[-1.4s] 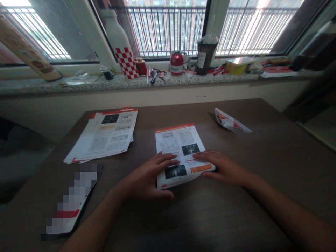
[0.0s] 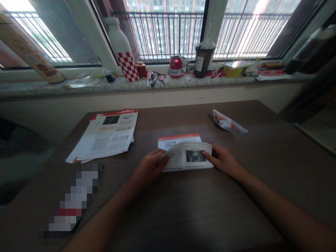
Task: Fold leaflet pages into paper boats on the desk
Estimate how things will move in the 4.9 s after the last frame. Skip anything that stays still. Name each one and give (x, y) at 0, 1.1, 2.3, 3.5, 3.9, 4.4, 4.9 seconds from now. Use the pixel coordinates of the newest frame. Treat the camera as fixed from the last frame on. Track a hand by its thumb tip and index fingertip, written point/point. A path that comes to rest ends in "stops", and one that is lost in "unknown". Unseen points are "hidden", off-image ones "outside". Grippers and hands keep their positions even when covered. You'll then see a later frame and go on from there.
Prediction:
printed leaflet page with red edge: (184, 154) (184, 160) (182, 164) stops
left hand: (169, 158)/(171, 158) (168, 161)/(171, 146) (165, 157)/(166, 142) (164, 154)/(165, 145) (162, 153)/(164, 145) stops
right hand: (203, 153)/(201, 149) (199, 155)/(193, 144) (196, 156)/(194, 146) (197, 149)/(198, 146) stops

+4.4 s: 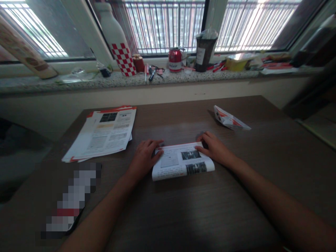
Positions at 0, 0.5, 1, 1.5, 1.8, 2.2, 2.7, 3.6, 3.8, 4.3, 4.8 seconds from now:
left hand: (161, 150)/(163, 143) (161, 150)/(163, 143) (161, 151)/(163, 143) (161, 151)/(163, 143) (161, 151)/(163, 143) (161, 151)/(163, 143) (161, 151)/(166, 147) (168, 155)/(171, 157) (175, 159)/(173, 156) (181, 165)/(179, 153) (178, 167)/(181, 153)

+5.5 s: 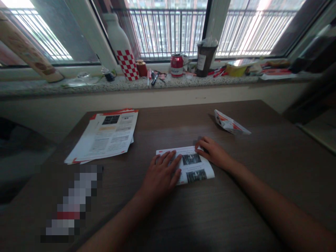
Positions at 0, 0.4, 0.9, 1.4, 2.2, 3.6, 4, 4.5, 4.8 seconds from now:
left hand: (179, 170)/(182, 157) (179, 171)/(181, 156) (180, 171)/(182, 156) (180, 171)/(182, 156) (180, 171)/(181, 157) (179, 171)/(181, 156) (177, 169)/(180, 154) (179, 170)/(180, 154) (185, 180)/(180, 154)
right hand: (197, 150)/(196, 150) (197, 149)/(196, 150) (182, 149)/(182, 148) (181, 147)/(182, 148) (179, 154)/(180, 151) (180, 171)/(182, 148) (179, 173)/(181, 152) (183, 176)/(186, 151) (187, 175)/(189, 150)

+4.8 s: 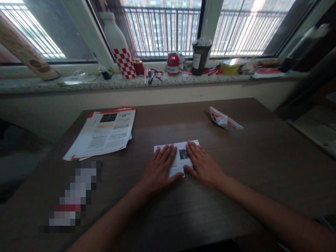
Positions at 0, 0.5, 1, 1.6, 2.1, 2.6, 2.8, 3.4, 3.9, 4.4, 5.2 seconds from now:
printed leaflet page with red edge: (179, 160) (179, 160) (174, 161) (172, 157) (176, 158) (176, 158) (176, 158) (173, 155) stops
left hand: (182, 174)/(177, 149) (175, 174)/(179, 155) (164, 183)/(167, 165) (185, 187)/(192, 172) (187, 185)/(194, 168) (189, 187)/(194, 168) (189, 187)/(194, 168) (187, 179)/(191, 163) (185, 175)/(188, 160) (184, 173)/(187, 161) (183, 173)/(187, 162)
right hand: (183, 168)/(185, 145) (182, 170)/(185, 145) (183, 168)/(181, 148) (187, 150)/(181, 145) (192, 153)/(192, 154) (190, 139)/(191, 140) (190, 135)/(191, 136) (187, 135)/(188, 136) (186, 136)/(187, 136) (189, 150)/(189, 149) (194, 175)/(194, 172)

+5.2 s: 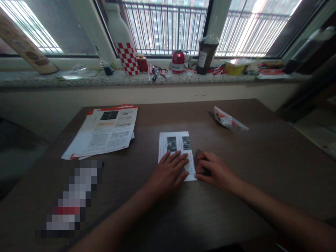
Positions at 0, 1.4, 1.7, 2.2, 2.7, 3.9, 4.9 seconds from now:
left hand: (188, 174)/(191, 162) (187, 177)/(194, 164) (186, 177)/(193, 164) (183, 183)/(186, 166) (178, 179)/(181, 169) (169, 160)/(170, 161) (167, 153)/(167, 149)
right hand: (198, 176)/(198, 173) (188, 129)/(190, 130) (190, 137)/(188, 135) (193, 164)/(187, 153) (196, 176)/(188, 158) (195, 160)/(192, 160) (193, 156)/(196, 159)

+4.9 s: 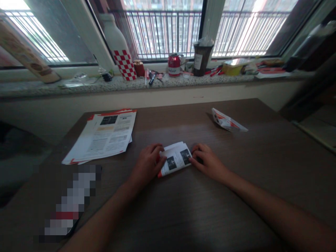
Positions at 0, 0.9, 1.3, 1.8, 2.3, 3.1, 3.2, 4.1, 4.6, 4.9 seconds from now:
printed leaflet page with red edge: (175, 159) (175, 162) (178, 167) (178, 168) (178, 169) (181, 177) (182, 179) (186, 182) stops
left hand: (164, 157)/(165, 152) (165, 161)/(170, 157) (168, 162)/(174, 160) (167, 163)/(174, 159) (168, 165)/(175, 159) (173, 165)/(176, 165) (174, 166)/(175, 166) (175, 161)/(173, 161) stops
right hand: (190, 160)/(194, 163) (189, 161)/(185, 156) (190, 157)/(188, 153) (189, 158)/(187, 151) (190, 159)/(186, 152) (191, 160)/(187, 152) (190, 159)/(187, 148) (191, 162)/(191, 159) stops

